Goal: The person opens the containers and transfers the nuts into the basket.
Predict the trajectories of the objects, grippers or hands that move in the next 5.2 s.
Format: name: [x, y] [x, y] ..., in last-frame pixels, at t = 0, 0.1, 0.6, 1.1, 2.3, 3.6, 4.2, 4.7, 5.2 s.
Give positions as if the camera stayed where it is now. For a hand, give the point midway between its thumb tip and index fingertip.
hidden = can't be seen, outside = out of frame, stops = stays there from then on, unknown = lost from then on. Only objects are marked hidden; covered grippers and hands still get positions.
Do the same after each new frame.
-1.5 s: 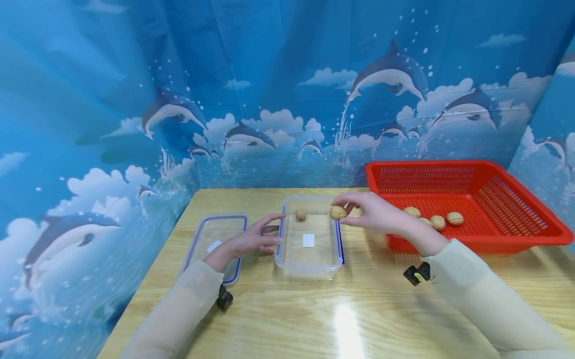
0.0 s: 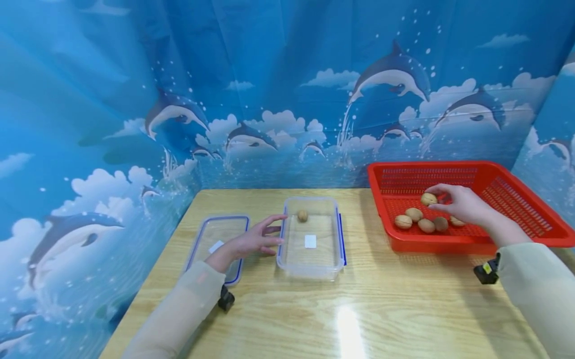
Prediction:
light brown walnut: [429, 199] [430, 201] [432, 207] [429, 214] hidden [430, 215] stops
right hand: [426, 201] [429, 203] [430, 207] [429, 215] [395, 192] [317, 210] [305, 213] [301, 213] [300, 217]

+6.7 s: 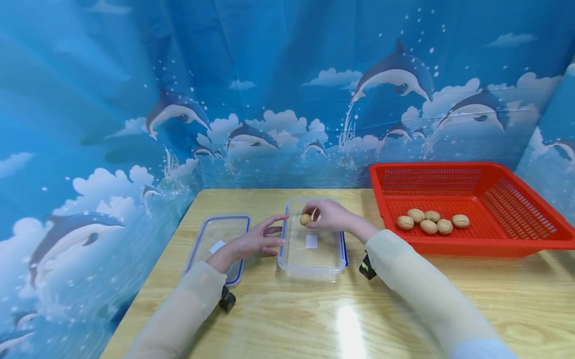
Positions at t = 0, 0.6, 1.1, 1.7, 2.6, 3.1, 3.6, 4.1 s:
light brown walnut: [305, 219] [329, 210] [381, 201] [437, 201] [447, 210] [446, 213] [447, 218] [447, 218]
right hand: [304, 223] [327, 213] [379, 203] [433, 203] [445, 213] [446, 216] [446, 210] [442, 196]

